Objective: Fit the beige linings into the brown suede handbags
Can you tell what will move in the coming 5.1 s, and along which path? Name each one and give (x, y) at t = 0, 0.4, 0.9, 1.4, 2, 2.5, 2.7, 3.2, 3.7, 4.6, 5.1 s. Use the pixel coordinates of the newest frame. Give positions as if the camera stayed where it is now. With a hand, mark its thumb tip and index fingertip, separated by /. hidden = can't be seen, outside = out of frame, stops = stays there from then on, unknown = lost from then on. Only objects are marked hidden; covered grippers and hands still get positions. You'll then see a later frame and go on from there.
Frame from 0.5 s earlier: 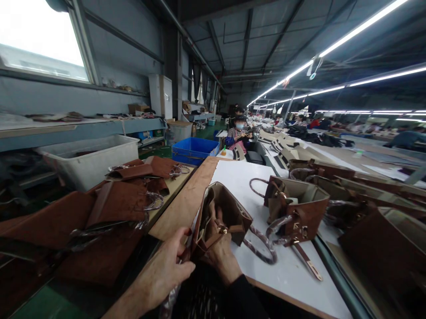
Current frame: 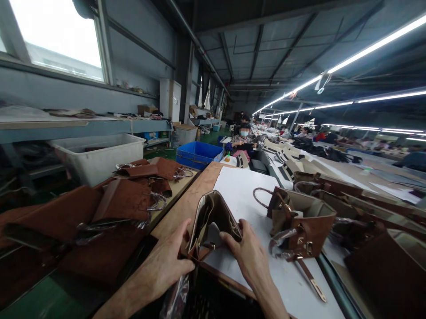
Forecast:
brown suede handbag with beige lining: (213, 232) (205, 247) outside outside outside outside outside outside outside outside outside
left hand: (186, 262)/(190, 219) (209, 230)/(194, 190) (168, 298)/(192, 293) outside/(216, 307) outside outside outside outside outside outside outside
right hand: (229, 231)/(238, 225) (232, 250)/(225, 245) outside outside outside outside outside outside outside outside outside

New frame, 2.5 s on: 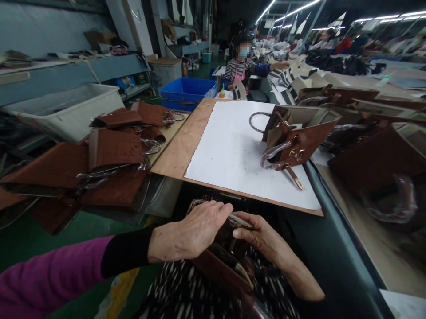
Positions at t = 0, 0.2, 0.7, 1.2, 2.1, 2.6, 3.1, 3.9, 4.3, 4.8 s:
brown suede handbag with beige lining: (223, 257) (225, 261) (224, 258) (223, 258) (218, 254) (217, 251) (215, 246) (213, 247) (211, 245) (215, 242)
left hand: (217, 230)/(230, 219) (212, 232)/(220, 227) (222, 240)/(236, 237) (216, 237)/(216, 241) (218, 229)/(224, 239) (210, 218)/(207, 226) (203, 212)/(205, 217) (202, 217)/(200, 221) (199, 211)/(196, 211) (202, 206)/(197, 207)
right hand: (234, 233)/(226, 220) (239, 235)/(229, 223) (241, 236)/(232, 225) (239, 239)/(232, 228) (234, 235)/(230, 217) (235, 221)/(234, 225) (240, 220)/(235, 216) (239, 223)/(231, 223) (239, 222)/(237, 227) (241, 214)/(236, 210)

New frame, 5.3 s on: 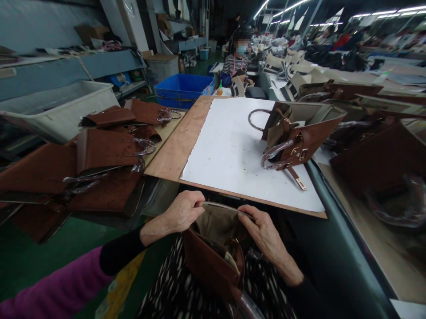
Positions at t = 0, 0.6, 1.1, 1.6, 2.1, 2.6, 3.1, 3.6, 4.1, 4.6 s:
left hand: (197, 210)/(195, 210) (200, 210)/(196, 211) (204, 208)/(197, 214) (202, 208)/(200, 213) (202, 209)/(200, 215) (203, 213)/(199, 217) (204, 207)/(210, 209) (201, 206)/(207, 208) (201, 207)/(206, 210) (203, 212)/(209, 215)
right hand: (241, 214)/(236, 215) (238, 214)/(234, 212) (234, 213)/(231, 215) (235, 213)/(231, 218) (231, 210)/(227, 212) (217, 210)/(217, 219) (242, 219)/(237, 213) (240, 210)/(238, 213) (241, 211)/(239, 217) (217, 212)/(220, 220)

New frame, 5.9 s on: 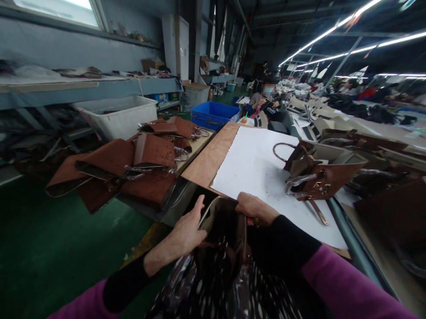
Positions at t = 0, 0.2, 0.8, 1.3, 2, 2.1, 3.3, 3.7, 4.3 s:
brown suede handbag with beige lining: (223, 244) (221, 252) (222, 256) (228, 257) (232, 254) (233, 255) stops
left hand: (207, 233)/(204, 197) (190, 226)/(204, 220) (203, 229)/(212, 222) (215, 228)/(218, 215) (217, 211)/(216, 215) (216, 213)/(214, 216) (225, 213)/(221, 218) (221, 217)/(217, 222) (222, 217)/(220, 222)
right hand: (239, 212)/(245, 219) (257, 228)/(266, 236) (247, 239)/(233, 213) (238, 226)/(237, 228) (243, 224)/(242, 231) (243, 225)/(242, 231) (245, 226)/(248, 234) (243, 227)/(245, 234) (244, 227)/(249, 234)

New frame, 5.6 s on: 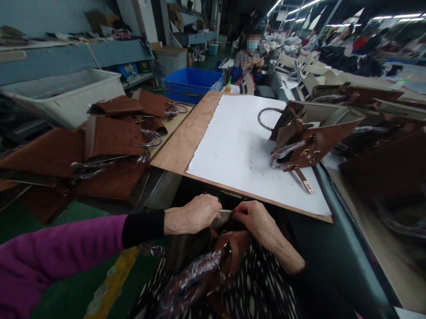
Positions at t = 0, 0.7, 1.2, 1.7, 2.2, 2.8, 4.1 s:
left hand: (217, 214)/(213, 219) (219, 215)/(215, 217) (216, 219)/(211, 223) (216, 216)/(210, 221) (213, 216)/(208, 221) (214, 217)/(208, 222) (226, 221)/(215, 213)
right hand: (235, 215)/(234, 219) (239, 225)/(238, 202) (244, 214)/(237, 214) (241, 210)/(237, 207) (237, 206)/(235, 204) (237, 208)/(234, 213) (231, 202)/(230, 199)

